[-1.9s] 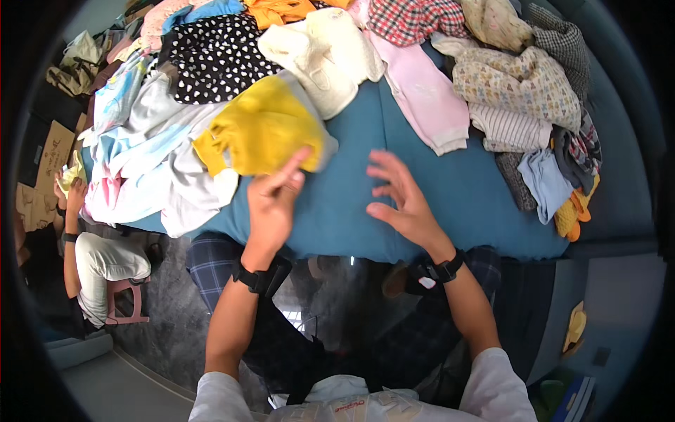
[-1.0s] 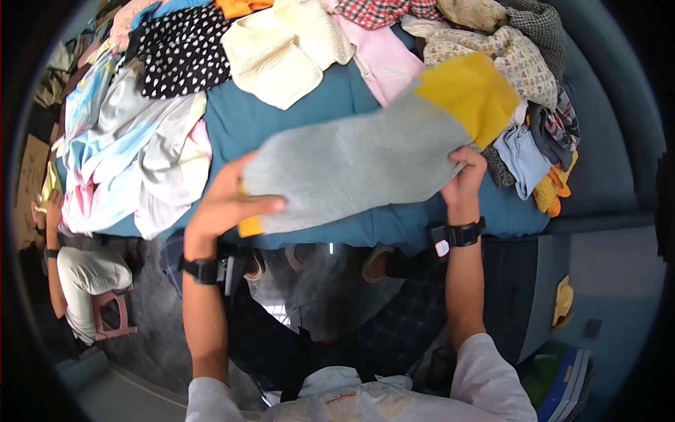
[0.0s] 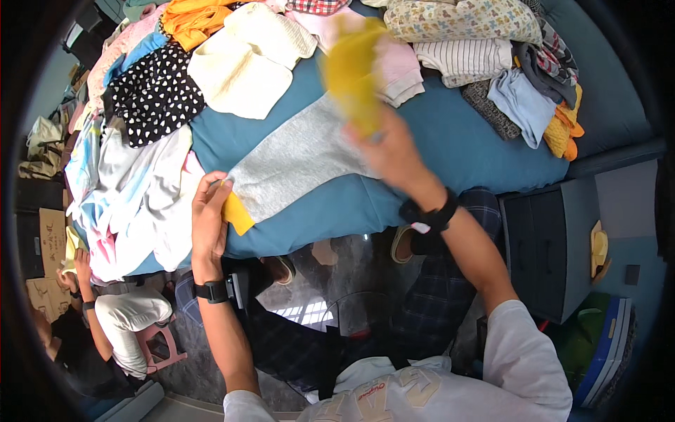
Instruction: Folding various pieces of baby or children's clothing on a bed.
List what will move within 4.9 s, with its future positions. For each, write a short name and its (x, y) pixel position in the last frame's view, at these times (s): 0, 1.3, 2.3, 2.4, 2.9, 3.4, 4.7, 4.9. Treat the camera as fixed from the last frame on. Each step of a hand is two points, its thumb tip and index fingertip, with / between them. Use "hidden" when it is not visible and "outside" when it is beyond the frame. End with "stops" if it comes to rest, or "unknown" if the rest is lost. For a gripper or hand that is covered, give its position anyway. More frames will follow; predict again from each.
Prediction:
gray and yellow baby pants: (314, 140) (282, 171) (346, 174) (346, 171) (367, 152) hidden (518, 9) (518, 9)
pink quilted baby romper: (395, 63) (395, 63) (395, 63) (395, 63) (395, 63) (361, 49) (338, 193) (330, 209)
left hand: (226, 190)/(225, 176) (241, 174)/(237, 161) (280, 185)/(264, 167) (284, 184)/(271, 166) (270, 171)/(288, 166) (270, 172)/(285, 175) (323, 233)/(329, 208) (318, 214)/(320, 183)
right hand: (346, 137)/(341, 104) (331, 164)/(329, 131) (377, 119)/(362, 111) (358, 146)/(346, 132) (341, 151)/(326, 128) (379, 95)/(386, 72) (346, 151)/(341, 132) (355, 219)/(324, 189)

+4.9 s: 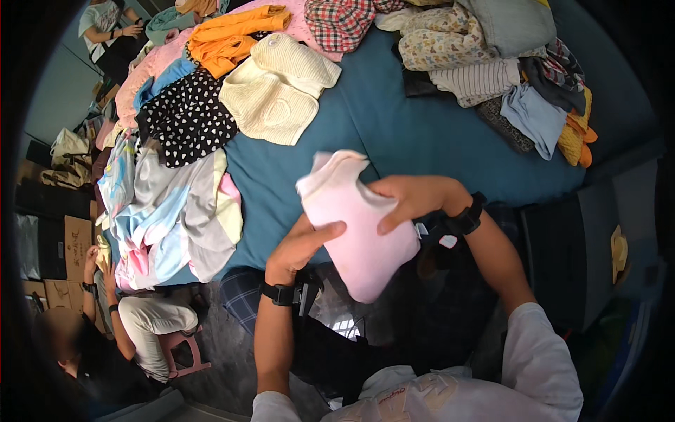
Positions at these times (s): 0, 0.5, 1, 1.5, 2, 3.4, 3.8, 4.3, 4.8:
pink quilted baby romper: (359, 227) (352, 188) (339, 161) (334, 166) (314, 190) (324, 188) (358, 155) (366, 152) (367, 155)
left hand: (347, 232)/(349, 203) (333, 236)/(336, 210) (227, 188)/(264, 173) (278, 192)/(287, 183) (237, 188)/(273, 177) (258, 187)/(270, 180) (266, 190)/(269, 185) (289, 199)/(284, 188) (287, 194)/(291, 200)
right hand: (381, 236)/(353, 209) (380, 139)/(369, 137) (417, 106)/(410, 98) (376, 168)/(352, 148) (354, 201)/(332, 178) (389, 168)/(365, 153) (433, 104)/(425, 104) (434, 109)/(436, 104) (432, 109)/(440, 105)

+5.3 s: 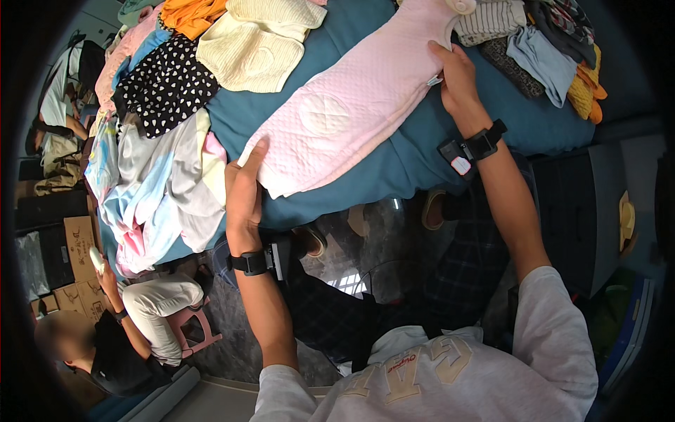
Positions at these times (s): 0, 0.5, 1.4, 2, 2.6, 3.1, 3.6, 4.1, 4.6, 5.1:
pink quilted baby romper: (355, 97) (356, 96) (348, 105) (305, 136) (302, 133) (306, 137) (309, 136) (305, 132) stops
left hand: (265, 140)/(277, 148) (258, 139)/(271, 148) (240, 152)/(228, 145) (223, 146)/(254, 151) (242, 174)/(249, 166) (259, 193)/(261, 174) (268, 203)/(256, 170) (245, 182)/(252, 168) (241, 202)/(240, 172) (253, 184)/(254, 176)
right hand: (430, 44)/(430, 43) (438, 43)/(437, 43) (428, 40)/(430, 33) (362, 123)/(356, 85) (358, 124)/(353, 87) (359, 123)/(357, 90) (358, 120)/(359, 89) (358, 120)/(358, 88) (359, 121)/(357, 93) (353, 125)/(351, 102)

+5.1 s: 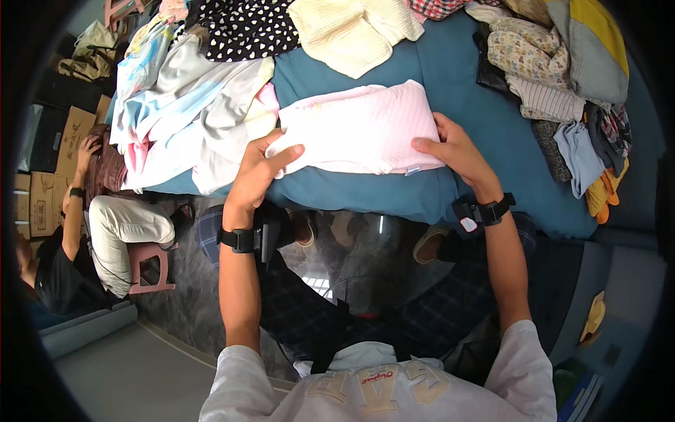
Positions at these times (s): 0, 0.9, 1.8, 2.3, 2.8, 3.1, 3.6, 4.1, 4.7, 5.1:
pink quilted baby romper: (356, 129) (407, 110) (526, 120) stops
cream ribbed baby cardigan: (352, 30) (352, 30) (352, 30) (352, 30) (352, 30) (353, 23) (337, 112) (342, 131) (347, 124) (335, 122)
left hand: (302, 150)/(301, 144) (272, 114)/(287, 111) (314, 95)/(329, 95) (295, 118)/(309, 114) (347, 93)/(358, 85) (347, 70)/(360, 70) (298, 231)/(332, 204) (270, 172)/(285, 162) (294, 128)/(293, 131) (244, 119)/(250, 124)
right hand: (415, 141)/(416, 120) (462, 113)/(455, 102) (562, 145)/(563, 138) (562, 171)/(572, 151) (455, 234)/(452, 209) (451, 278)/(448, 260) (437, 226)/(434, 193) (390, 191)/(382, 183) (418, 161)/(405, 154) (413, 137)/(404, 137)

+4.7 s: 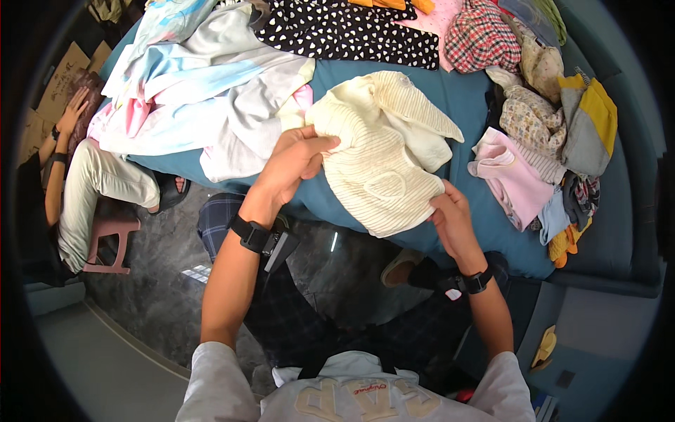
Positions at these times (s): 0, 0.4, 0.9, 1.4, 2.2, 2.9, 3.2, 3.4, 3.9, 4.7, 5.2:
cream ribbed baby cardigan: (378, 148) (365, 143) (367, 139) (372, 142) (370, 144) (361, 149) (343, 153) (342, 151) (375, 155) (354, 144) (364, 164)
left hand: (335, 139)/(331, 141) (290, 114)/(294, 122) (283, 117)/(285, 120) (310, 142)/(311, 148) (301, 163)/(302, 159) (253, 142)/(263, 156) (230, 140)/(240, 147) (259, 153)/(259, 139) (303, 123)/(302, 112) (323, 162)/(284, 120) (272, 135)/(254, 119)
right hand: (432, 195)/(422, 186) (428, 173)/(419, 171) (435, 159)/(423, 162) (434, 160)/(424, 166) (435, 159)/(425, 163) (463, 156)/(451, 159) (439, 154)/(452, 139) (420, 146)/(434, 127) (469, 203)/(483, 189) (422, 185)/(426, 163) (492, 160)/(487, 157)

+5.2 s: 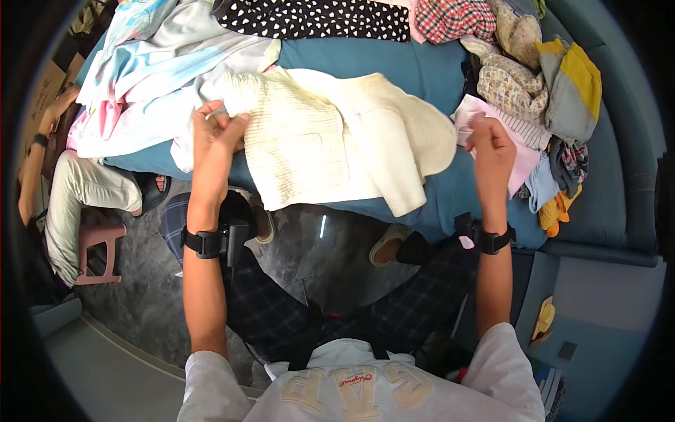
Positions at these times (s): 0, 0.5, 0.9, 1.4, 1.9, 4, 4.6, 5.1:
cream ribbed baby cardigan: (337, 137) (362, 132) (364, 134) (363, 137) (357, 144) (358, 154) (346, 161) (357, 158)
left hand: (241, 115)/(224, 102) (334, 161)/(343, 133) (338, 179)/(349, 138) (339, 175)/(341, 156) (348, 137)/(340, 129) (316, 160)/(346, 150) (292, 166)/(328, 159) (360, 158)/(370, 156)
right hand: (472, 125)/(467, 122) (460, 111)/(457, 115) (441, 117)/(453, 99) (439, 146)/(447, 137) (388, 163)/(394, 129) (397, 187)/(400, 190) (377, 194)/(385, 187) (394, 168)/(388, 176)

